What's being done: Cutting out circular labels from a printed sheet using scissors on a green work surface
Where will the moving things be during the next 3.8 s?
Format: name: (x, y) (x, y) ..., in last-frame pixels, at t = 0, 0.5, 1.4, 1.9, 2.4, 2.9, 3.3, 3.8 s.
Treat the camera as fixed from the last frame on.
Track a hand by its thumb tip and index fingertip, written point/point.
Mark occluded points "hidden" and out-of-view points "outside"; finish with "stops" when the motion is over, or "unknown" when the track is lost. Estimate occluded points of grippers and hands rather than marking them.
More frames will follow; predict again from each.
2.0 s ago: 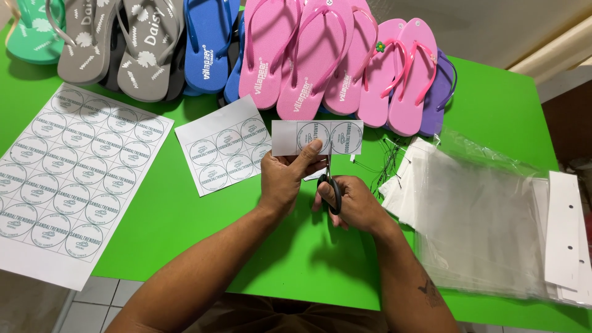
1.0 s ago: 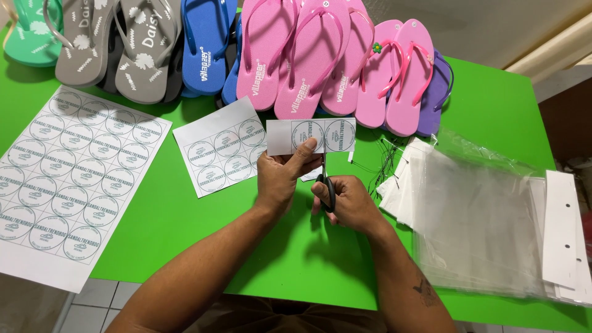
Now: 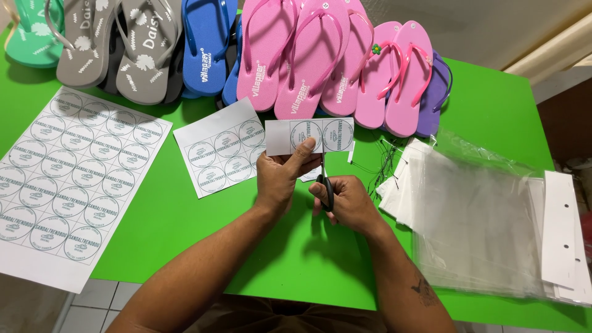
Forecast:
left hand: (318, 139)/(312, 139) (318, 140)/(309, 139) (322, 144)/(314, 145) (321, 143)/(313, 141) (320, 142)/(311, 140) (316, 138)/(308, 138) (305, 136)/(296, 135) (314, 143)/(304, 143)

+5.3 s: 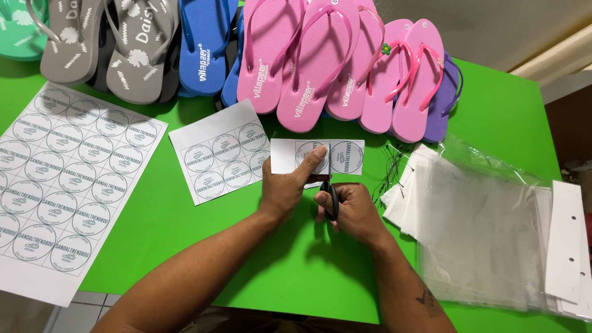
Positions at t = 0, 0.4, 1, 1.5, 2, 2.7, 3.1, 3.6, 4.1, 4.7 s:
black-handled scissors: (330, 190) (331, 190) (334, 189) (333, 189) (330, 187) (334, 187) (378, 172) (380, 166) (377, 169) (371, 173)
paper label strip with blank end: (316, 156) (318, 157) (321, 161) (320, 161) (311, 155) (300, 152) (290, 151) (250, 151) stops
single square label with round logo: hidden hidden hidden hidden hidden (348, 166) (337, 155) (343, 157) (344, 156) (331, 154)
left hand: (325, 151)/(317, 149) (326, 151)/(318, 149) (331, 157)/(322, 156) (330, 157)/(321, 157) (331, 148)/(323, 146) (335, 158)/(323, 147) (325, 151)/(313, 141) (249, 137)/(300, 146) (335, 166)/(328, 167) (332, 164)/(326, 167)
right hand: (312, 192)/(325, 217) (313, 192)/(324, 215) (316, 190)/(326, 211) (316, 189)/(324, 211) (314, 191)/(323, 214) (317, 188)/(328, 219) (345, 169)/(370, 158) (352, 162)/(377, 158) (349, 166)/(370, 159) (341, 169)/(364, 163)

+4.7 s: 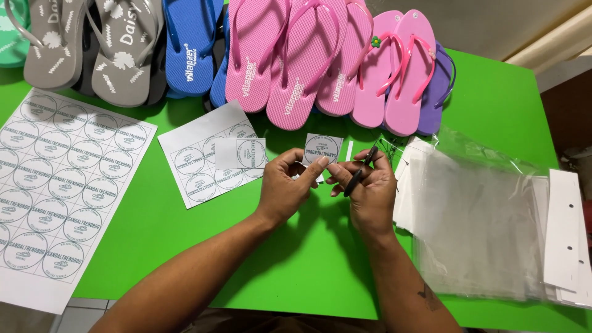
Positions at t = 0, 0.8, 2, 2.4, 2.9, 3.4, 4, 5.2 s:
black-handled scissors: (363, 168) (325, 188) stops
single square label with round logo: (322, 151) (308, 139) (309, 143) (308, 141) (307, 140) (306, 140) (300, 144) (303, 149)
left hand: (323, 161)/(317, 164) (310, 146)/(308, 152) (314, 148)/(310, 154) (313, 146)/(309, 154) (313, 145)/(308, 153) (314, 144)/(308, 152) (312, 139)/(307, 146) (316, 143)/(311, 150)
right hand: (333, 165)/(355, 158) (316, 186)/(312, 209) (314, 185)/(314, 213) (314, 185)/(315, 213) (312, 187)/(315, 215) stops

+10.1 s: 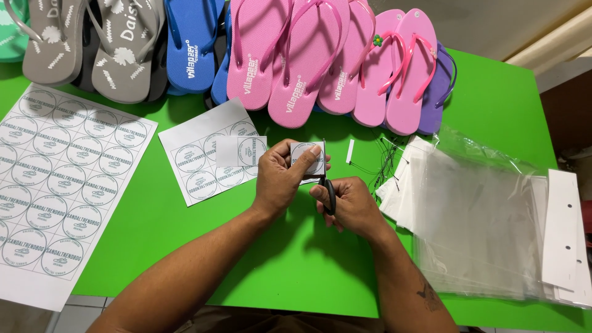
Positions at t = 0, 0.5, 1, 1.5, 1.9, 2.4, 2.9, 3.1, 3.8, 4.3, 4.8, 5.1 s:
black-handled scissors: (327, 184) (358, 165) (365, 164) (349, 163) (351, 164) (347, 163) (348, 163) (348, 163) (358, 164) (381, 161) stops
paper label strip with blank end: (241, 151) (241, 151) (241, 151) (241, 151) (241, 151) (241, 151) (255, 145) (260, 142) (278, 134) (326, 140) (329, 149) (325, 144)
single square label with round logo: (307, 158) (310, 159) (320, 159) (313, 168) (312, 168) (307, 176) stops
left hand: (327, 146)/(319, 151) (327, 148)/(322, 149) (317, 145)/(309, 135) (305, 176)/(307, 174) (305, 175)/(306, 173) (268, 154)/(281, 140) (251, 145)/(260, 139) (256, 146)/(261, 141) (270, 136)/(273, 128) (308, 151)/(300, 135) (319, 153)/(314, 153) (315, 149)/(309, 155)
right hand: (310, 187)/(320, 212) (350, 150)/(337, 183) (333, 164)/(355, 155) (324, 169)/(346, 161) (323, 162)/(345, 157) (322, 163)/(341, 163) (322, 163)/(342, 162) (321, 164)/(339, 162) (335, 156)/(350, 160) (354, 153)/(371, 151) (348, 156)/(371, 151) (359, 152)/(367, 151)

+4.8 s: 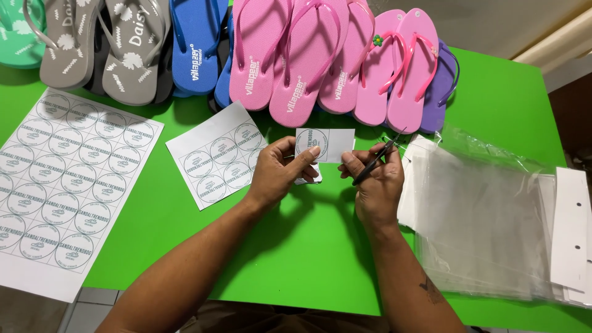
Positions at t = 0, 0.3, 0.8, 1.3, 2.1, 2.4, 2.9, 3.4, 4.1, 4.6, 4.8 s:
black-handled scissors: (379, 156) (381, 158) (324, 183) stops
paper label strip with blank end: (325, 145) (321, 140) (304, 123) (315, 137) (314, 137) (313, 137) (312, 136) (312, 135) (308, 137) (314, 144) (313, 144)
left hand: (318, 151)/(314, 151) (314, 147)/(308, 153) (297, 130)/(294, 138) (310, 143)/(303, 152) (310, 142)/(303, 151) (309, 142)/(302, 151) (309, 140)/(303, 149) (309, 139)/(302, 147) (306, 138)/(300, 145) (311, 145)/(306, 152) (310, 144)/(305, 151)
right hand: (347, 154)/(371, 148) (358, 149)/(367, 149) (317, 186)/(310, 207) (312, 185)/(310, 211) (311, 183)/(311, 211) (309, 183)/(311, 211) stops

